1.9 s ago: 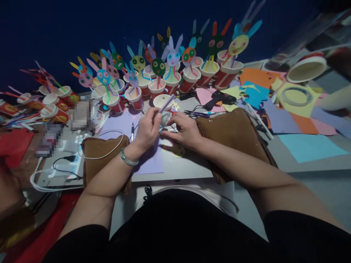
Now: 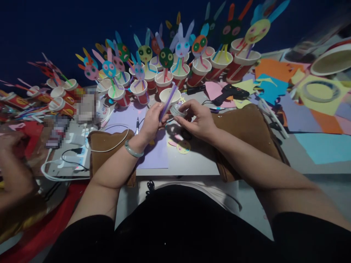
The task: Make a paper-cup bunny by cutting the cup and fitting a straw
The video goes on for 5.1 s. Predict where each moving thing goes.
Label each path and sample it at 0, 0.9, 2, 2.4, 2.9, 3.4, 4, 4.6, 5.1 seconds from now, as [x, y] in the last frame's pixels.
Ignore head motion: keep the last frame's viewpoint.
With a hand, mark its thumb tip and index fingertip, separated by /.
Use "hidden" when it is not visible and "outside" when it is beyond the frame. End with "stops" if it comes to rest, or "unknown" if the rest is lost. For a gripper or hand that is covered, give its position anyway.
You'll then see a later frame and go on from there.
purple straws: [167, 104] [169, 108] [169, 103] [170, 102] [171, 104] [171, 105] [170, 109] [162, 109] [163, 109]
small clear tape roll: [176, 110] [178, 110] [176, 111] [180, 111] [184, 110] [184, 111] [181, 112] [174, 107] [171, 104]
black-handled scissors: [184, 133] [184, 133] [184, 133] [184, 133] [184, 133] [184, 133] [184, 133] [184, 133] [187, 127]
left hand: [164, 99]/[162, 111] [170, 102]/[167, 110] [170, 109]/[167, 108] [170, 109]/[169, 109] [172, 107]/[170, 111] [173, 106]/[171, 111] [175, 107]/[171, 113] [167, 103]/[162, 108] [166, 109]/[164, 107]
right hand: [173, 118]/[180, 113] [176, 116]/[180, 110] [174, 118]/[176, 113] [176, 115]/[177, 110] [177, 113]/[178, 109] [177, 114]/[177, 109] [176, 115]/[177, 111] [183, 111]/[186, 112] [187, 130]/[192, 128]

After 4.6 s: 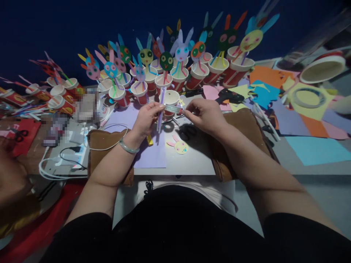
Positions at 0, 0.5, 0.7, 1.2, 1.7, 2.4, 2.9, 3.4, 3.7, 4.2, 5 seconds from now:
purple straws: [161, 110] [162, 110] [159, 110] [153, 104] [153, 105] [153, 107] [157, 106] stops
small clear tape roll: [173, 109] [171, 106] [171, 103] [162, 95] [161, 95] [159, 95] [163, 97] [164, 96] [164, 96] [173, 99] [172, 99]
black-handled scissors: [185, 131] [186, 128] [185, 127] [190, 121] [181, 121] [180, 120] [177, 118] [177, 117] [177, 117] [180, 116] [181, 116]
left hand: [166, 104]/[162, 109] [166, 110]/[163, 108] [162, 107]/[161, 107] [153, 97]/[151, 100] unknown
right hand: [181, 113]/[185, 113] [185, 131]/[190, 129] [188, 130]/[192, 127] [194, 126]/[199, 124] [180, 130]/[187, 125] [180, 129]/[186, 126] [179, 119]/[182, 126] [184, 114]/[187, 125] [183, 116]/[186, 126] [186, 114]/[189, 126] [187, 116]/[187, 124]

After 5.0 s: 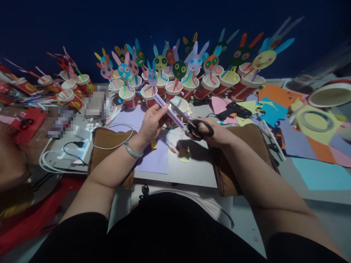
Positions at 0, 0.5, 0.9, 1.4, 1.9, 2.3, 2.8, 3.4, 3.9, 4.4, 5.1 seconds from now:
purple straws: [168, 112] [170, 112] [171, 112] [169, 112] [168, 112] [180, 123] [185, 126] [185, 130] [186, 134] [186, 135] [187, 137]
small clear tape roll: [183, 107] [183, 106] [181, 107] [177, 105] [176, 104] [188, 114] [191, 115] [191, 119] [194, 120] [191, 119] [193, 124]
black-handled scissors: [191, 125] [193, 125] [190, 129] [206, 113] [194, 133] [199, 137] stops
left hand: [170, 102]/[167, 109] [172, 103]/[169, 109] [173, 106]/[171, 111] [172, 102]/[170, 108] [165, 102]/[167, 109] [180, 112]/[180, 116] [187, 119]/[185, 120] [188, 123]/[187, 125] [186, 132]/[187, 129] [188, 136]/[191, 134] [189, 138]/[191, 139]
right hand: [198, 126]/[195, 133] [200, 127]/[195, 134] [189, 136]/[195, 134] [210, 124]/[206, 122] [196, 137]/[201, 131] [186, 126]/[192, 113] [186, 122]/[186, 121] [192, 117]/[191, 119] [188, 122]/[192, 113] [192, 120]/[193, 113] [189, 127]/[193, 118]

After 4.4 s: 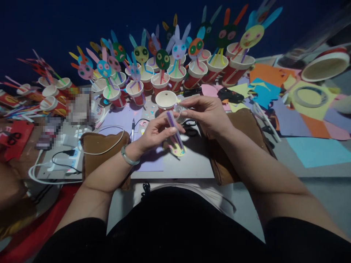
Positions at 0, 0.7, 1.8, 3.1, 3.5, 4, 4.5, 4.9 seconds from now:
purple straws: [175, 130] [176, 132] [177, 131] [173, 130] [161, 111] [170, 119] [162, 111] [160, 135]
small clear tape roll: [178, 113] [181, 118] [182, 119] [182, 124] [183, 115] [179, 116] [183, 114] [188, 107]
left hand: [176, 130]/[180, 128] [178, 133]/[181, 133] [179, 133]/[179, 132] [177, 126]/[176, 126] [164, 104]/[161, 110] [173, 117]/[169, 107] [167, 112]/[163, 109] [164, 135]/[160, 127]
right hand: [178, 113]/[180, 106] [177, 121]/[181, 111] [176, 124]/[182, 113] [178, 127]/[178, 120] [182, 121]/[183, 115] [173, 127]/[170, 118] [177, 121]/[174, 106] [188, 106]/[187, 98]

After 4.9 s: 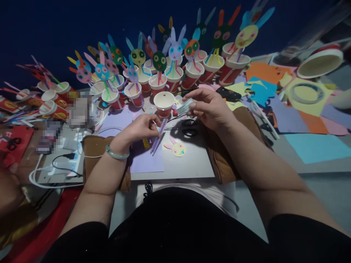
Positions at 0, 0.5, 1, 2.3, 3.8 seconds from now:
purple straws: [159, 136] [153, 141] hidden hidden hidden
small clear tape roll: [185, 107] [178, 115] [174, 120] [172, 129] [172, 130]
left hand: [163, 136]/[159, 128] [167, 122]/[160, 124] [177, 126]/[170, 124] [177, 134]/[168, 130] [177, 137]/[168, 131]
right hand: [185, 106]/[184, 99] [177, 115]/[178, 108] [171, 126]/[174, 116] [172, 132]/[177, 125] [170, 135]/[177, 127]

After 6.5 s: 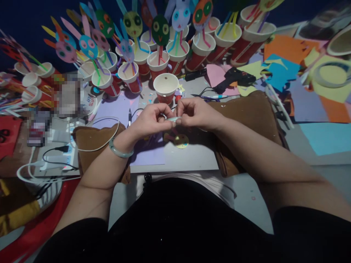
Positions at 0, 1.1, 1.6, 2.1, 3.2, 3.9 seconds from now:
small clear tape roll: [173, 121] [169, 106] [170, 106] [172, 105] [174, 107] [173, 108]
left hand: [181, 127]/[169, 121] [181, 113]/[164, 110] [183, 113]/[165, 111] [184, 112]/[166, 111] [183, 112]/[167, 112] [183, 113]/[168, 113]
right hand: [173, 122]/[181, 117] [174, 108]/[177, 110] [175, 107]/[176, 108] [177, 101]/[177, 105] [177, 101]/[178, 105] [176, 103]/[179, 106]

